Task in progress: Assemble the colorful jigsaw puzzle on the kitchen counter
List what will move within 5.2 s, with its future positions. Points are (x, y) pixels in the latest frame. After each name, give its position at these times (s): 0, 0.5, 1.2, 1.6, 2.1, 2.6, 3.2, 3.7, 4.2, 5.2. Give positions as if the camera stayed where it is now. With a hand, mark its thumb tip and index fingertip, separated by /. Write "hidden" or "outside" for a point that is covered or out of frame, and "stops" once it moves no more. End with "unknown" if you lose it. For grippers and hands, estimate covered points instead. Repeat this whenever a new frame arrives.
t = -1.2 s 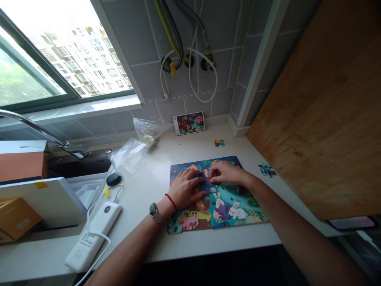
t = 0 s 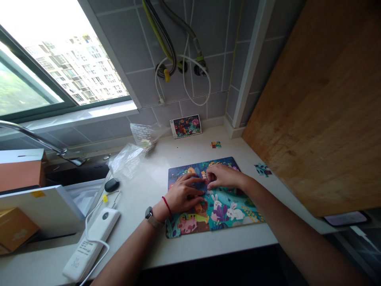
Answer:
teal leaf-patterned puzzle piece: (263, 170) (261, 170) (258, 170) (258, 171) (211, 207) (199, 213) (200, 206) (178, 227) (178, 228) (188, 226)
left hand: (203, 199)/(205, 196) (192, 181)/(195, 183) (190, 180)/(194, 182) (192, 181)/(195, 181) (192, 181)/(196, 181) (201, 198)/(202, 194) (201, 193)/(197, 194) (185, 172)/(193, 184) (191, 176)/(192, 189) (192, 177)/(192, 189)
right hand: (209, 189)/(209, 183) (226, 163)/(228, 163) (257, 172)/(256, 165) (269, 177)/(259, 169) (210, 205)/(212, 193) (202, 209)/(206, 197) (203, 207)/(210, 201) (182, 221)/(191, 216) (185, 226)/(183, 216) (188, 240)/(194, 218)

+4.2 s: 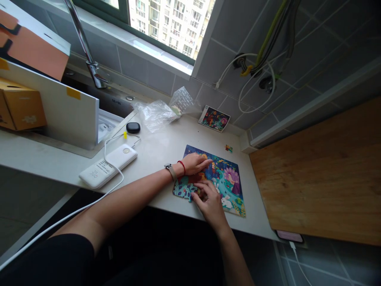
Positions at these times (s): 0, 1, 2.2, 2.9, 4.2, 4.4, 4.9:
right hand: (193, 192)/(192, 185) (187, 203)/(198, 191) (192, 199)/(188, 191) (191, 198)/(184, 191) (191, 198)/(186, 190) (194, 198)/(192, 187) (227, 158)/(229, 153)

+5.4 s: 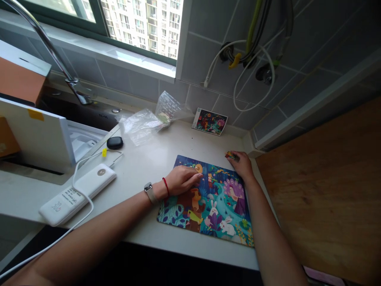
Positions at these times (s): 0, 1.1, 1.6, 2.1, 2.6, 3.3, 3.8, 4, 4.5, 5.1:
orange and green puzzle piece: (230, 155) (201, 212) (198, 220) stops
left hand: (202, 174)/(193, 186) (202, 195)/(198, 197) (204, 187)/(200, 190) (193, 216)/(203, 197) (194, 217)/(202, 197) (198, 168)/(196, 168) (195, 174)/(196, 160) (211, 189)/(208, 167) (220, 204)/(221, 182) (214, 188)/(215, 183)
right hand: (227, 156)/(229, 152) (202, 215)/(203, 215) (194, 215)/(203, 218) (193, 215)/(201, 215) (193, 215)/(201, 213) (247, 160)/(241, 169) (212, 174)/(215, 163) (213, 174)/(215, 162) (223, 176)/(218, 163) (225, 175)/(219, 166)

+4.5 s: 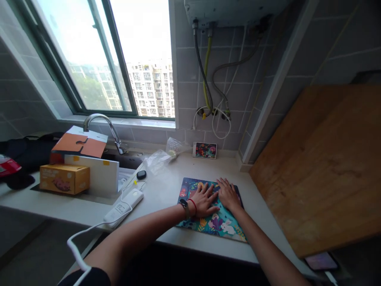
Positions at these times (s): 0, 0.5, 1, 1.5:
left hand: (219, 210)/(219, 193) (208, 193)/(210, 190) (183, 149)/(183, 145) (181, 140)/(179, 137)

